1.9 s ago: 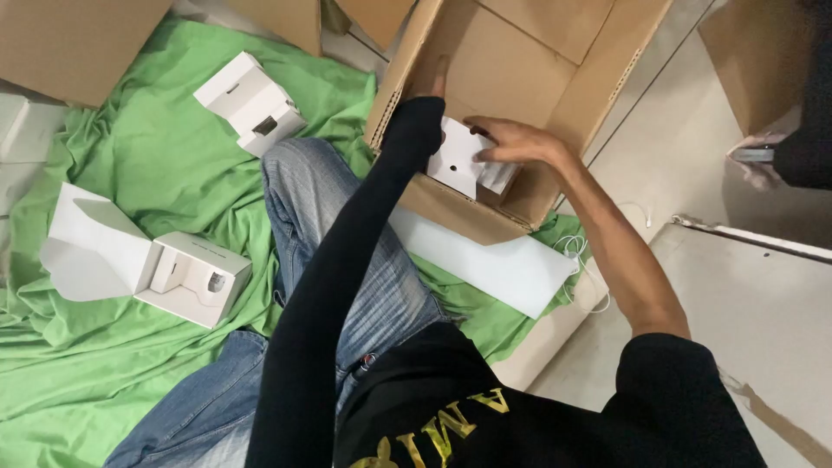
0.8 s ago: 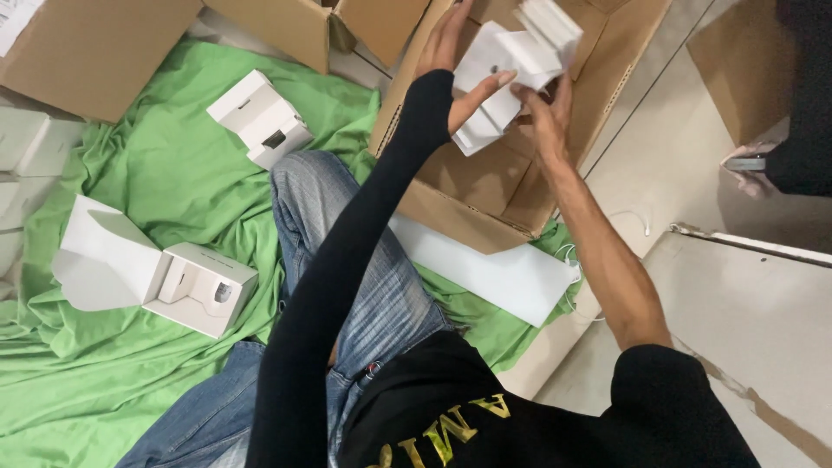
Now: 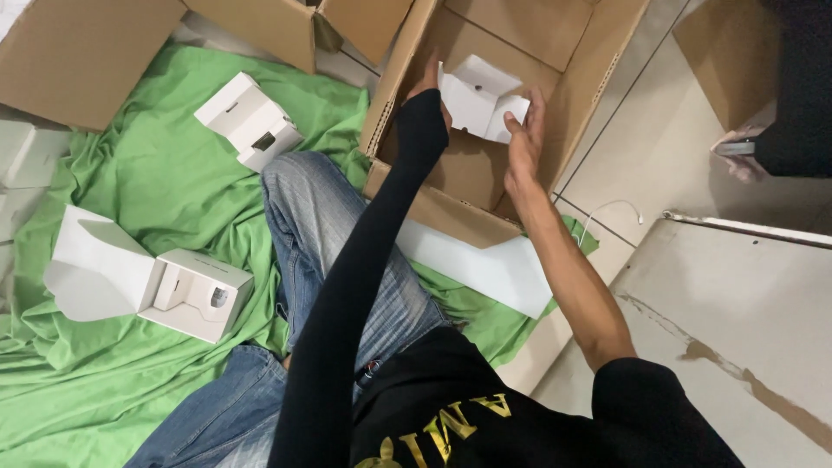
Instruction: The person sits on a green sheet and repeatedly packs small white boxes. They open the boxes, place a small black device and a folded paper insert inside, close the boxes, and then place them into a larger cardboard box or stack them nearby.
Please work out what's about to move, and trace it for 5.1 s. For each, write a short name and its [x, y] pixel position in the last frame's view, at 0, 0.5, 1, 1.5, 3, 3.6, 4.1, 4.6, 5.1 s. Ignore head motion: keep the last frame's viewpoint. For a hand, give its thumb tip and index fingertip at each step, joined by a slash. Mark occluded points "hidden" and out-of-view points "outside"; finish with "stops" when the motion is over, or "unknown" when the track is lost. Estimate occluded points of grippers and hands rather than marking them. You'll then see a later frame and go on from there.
white folded cardboard insert with round holes: [482, 100] [438, 112] stops
white cardboard tray with dark cutout: [196, 292] [196, 292] [196, 292] [208, 302] [222, 218] [233, 160] [241, 151] [241, 146] [171, 189]
left hand: [439, 106]/[429, 51] [451, 129]/[429, 66] [193, 287]/[152, 273] [228, 325]/[214, 326] [211, 229]/[200, 223] [249, 180]/[233, 164] [253, 160]/[216, 151] [245, 137]/[239, 125] [208, 268]/[175, 252]
right hand: [507, 118]/[534, 85] [483, 121]/[516, 78] [215, 274]/[193, 265] [241, 289]/[233, 289] [265, 197]/[250, 194] [285, 157]/[267, 144] [267, 136]/[261, 91] [253, 149]/[253, 107] [215, 196]/[188, 164]

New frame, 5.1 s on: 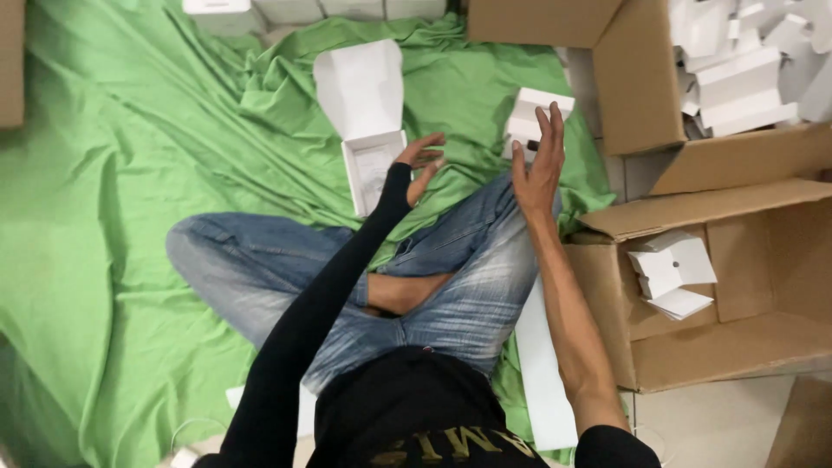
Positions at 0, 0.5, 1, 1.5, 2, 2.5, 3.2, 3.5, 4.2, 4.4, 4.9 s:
white product box with hinged lid: [376, 172] [394, 158] [394, 158] [390, 160] [389, 162] [394, 167] [387, 171] [387, 170] [359, 157] stops
white leaflet with QR code: [374, 178] hidden hidden hidden hidden [382, 171] [387, 176] [385, 172] [386, 158] [367, 159] [349, 156]
left hand: [439, 165]/[438, 132] [398, 174]/[404, 139] [394, 166]/[399, 148] [394, 170]/[396, 137] [387, 170]/[385, 171] [369, 177]/[343, 138] [382, 193]/[353, 164] [385, 193]/[355, 165] [374, 179]/[344, 154] [361, 165]/[360, 163] [344, 162]/[342, 168]
right hand: [518, 142]/[541, 110] [421, 181]/[411, 151] [421, 177]/[409, 152] [418, 179]/[406, 156] [404, 172]/[402, 170] [397, 173]/[390, 139] [385, 191]/[396, 155] [389, 192]/[392, 149] [391, 162]/[393, 148] [392, 144]/[392, 147] [405, 197]/[402, 193]

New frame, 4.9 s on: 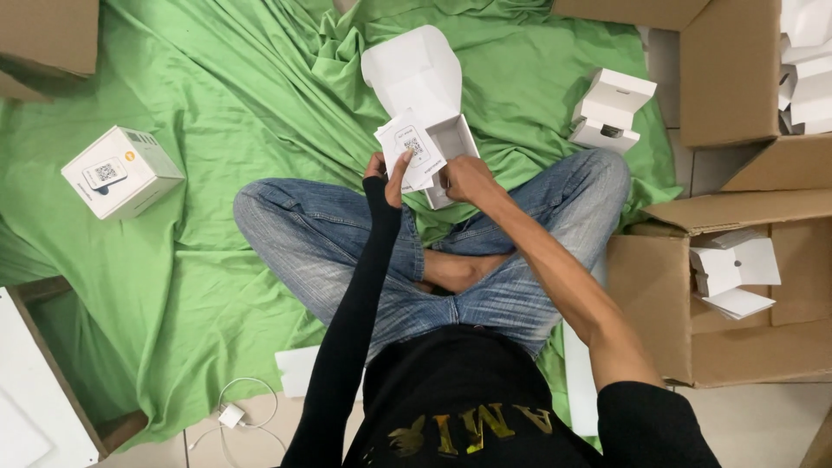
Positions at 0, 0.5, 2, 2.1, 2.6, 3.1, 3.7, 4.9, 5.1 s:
white leaflet with QR code: [411, 148] [445, 156] [462, 157] [464, 156] [458, 151] [492, 154] [489, 155] [496, 137] [481, 138]
white booklet with round logo: hidden hidden hidden hidden [428, 142] [416, 128] [416, 130] [444, 142] [449, 138]
left hand: [406, 155]/[402, 160] [442, 165]/[433, 153] [448, 161]/[453, 154] [448, 158]/[455, 154] [428, 148]/[444, 146] [401, 134]/[419, 131] [402, 133]/[420, 129] [443, 142]/[452, 137] [459, 142]/[467, 137]
right hand: [457, 193]/[453, 188] [469, 159]/[469, 144] [469, 164]/[474, 149] [468, 163]/[475, 155] [489, 153]/[498, 149] [507, 157]/[504, 148] [504, 157]/[502, 148] [512, 140]/[514, 128] [494, 138]/[508, 132]

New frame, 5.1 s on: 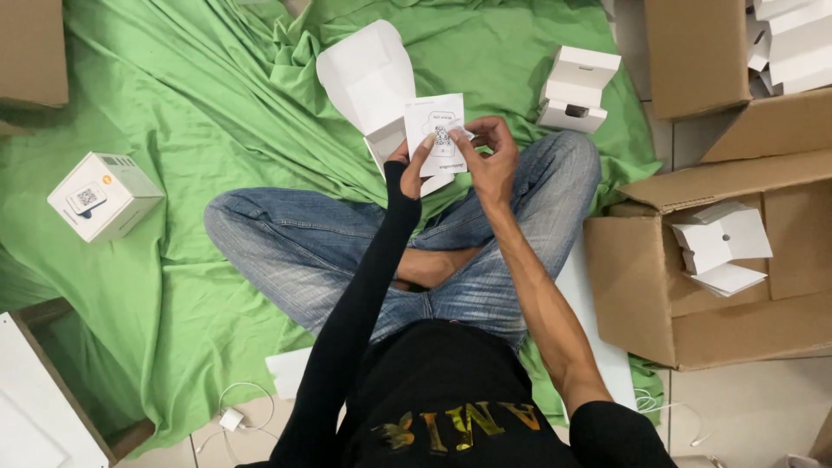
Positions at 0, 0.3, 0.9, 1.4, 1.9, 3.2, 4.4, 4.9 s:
white product box with hinged lid: [398, 149] [398, 149] [398, 149] [413, 156] [414, 162] [404, 155] [356, 119] hidden
white leaflet with QR code: [439, 134] [463, 109] outside hidden hidden hidden hidden hidden
white booklet with round logo: [415, 134] [454, 64] outside hidden hidden hidden hidden hidden
left hand: [422, 139]/[432, 131] [456, 118]/[461, 110] outside [333, 108]/[350, 109] [356, 146]/[372, 137] [395, 191]/[384, 171] [346, 142]/[345, 130] outside
right hand: [454, 133]/[469, 124] [472, 114]/[478, 106] outside [420, 73]/[408, 70] [448, 121]/[441, 98] [437, 186]/[447, 153] [399, 127]/[408, 103] outside

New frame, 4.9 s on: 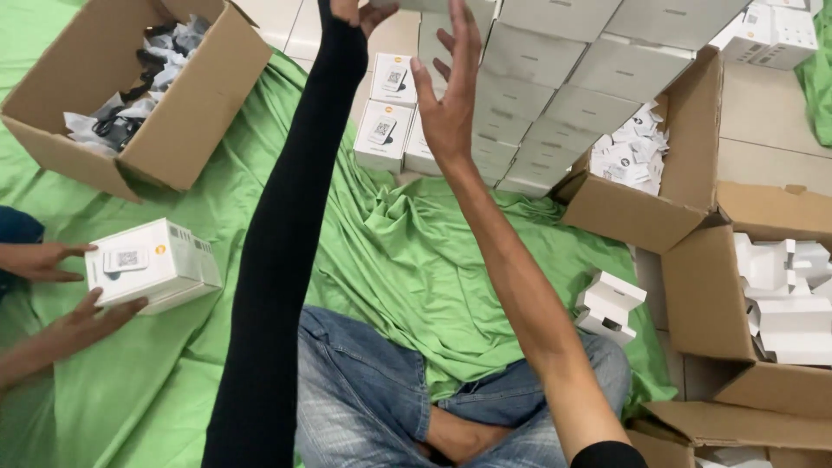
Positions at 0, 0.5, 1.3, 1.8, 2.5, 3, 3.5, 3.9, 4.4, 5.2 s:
white product box with hinged lid: [140, 263] [140, 263] [112, 259] [244, 240] [490, 287] [490, 296] [483, 297] [482, 297] [484, 278] [485, 281]
left hand: outside outside [108, 271]/[74, 270] [250, 247]/[244, 245] [453, 296]/[439, 286] [479, 323]/[473, 319] [465, 337]/[471, 329] [475, 341]/[487, 335] [467, 314]/[477, 310] [479, 311]/[486, 304]
right hand: [412, 68]/[451, 17] [401, 97]/[424, 47] [186, 271]/[191, 228] [327, 230]/[325, 227] [525, 308]/[526, 288] [513, 307]/[512, 286] [506, 314]/[511, 289] [505, 312]/[513, 286] [503, 342]/[505, 325] [471, 343]/[475, 317]

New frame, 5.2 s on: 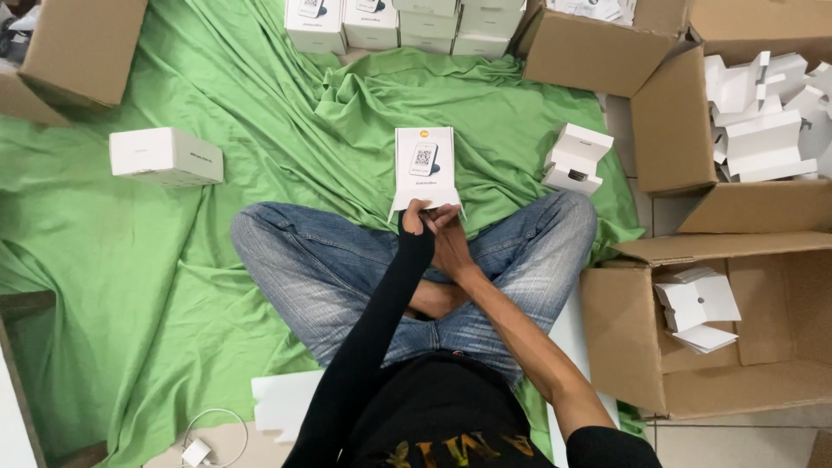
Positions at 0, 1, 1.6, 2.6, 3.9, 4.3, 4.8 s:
white product box with hinged lid: [425, 168] [427, 187] stops
white folded cardboard insert with round holes: hidden [427, 180] [435, 178] [706, 299] [777, 344] [786, 340] [749, 322]
left hand: [425, 202]/[434, 194] [397, 203]/[413, 163] [405, 200]/[416, 149] [604, 269]/[642, 228] [712, 305]/[705, 297] [706, 314]/[744, 292] [446, 181]/[456, 160]
right hand: [420, 235]/[421, 208] [443, 203]/[441, 163] [453, 206]/[451, 156] [686, 337]/[743, 287] [724, 361]/[789, 357] [725, 359]/[793, 352] [555, 230]/[561, 212]

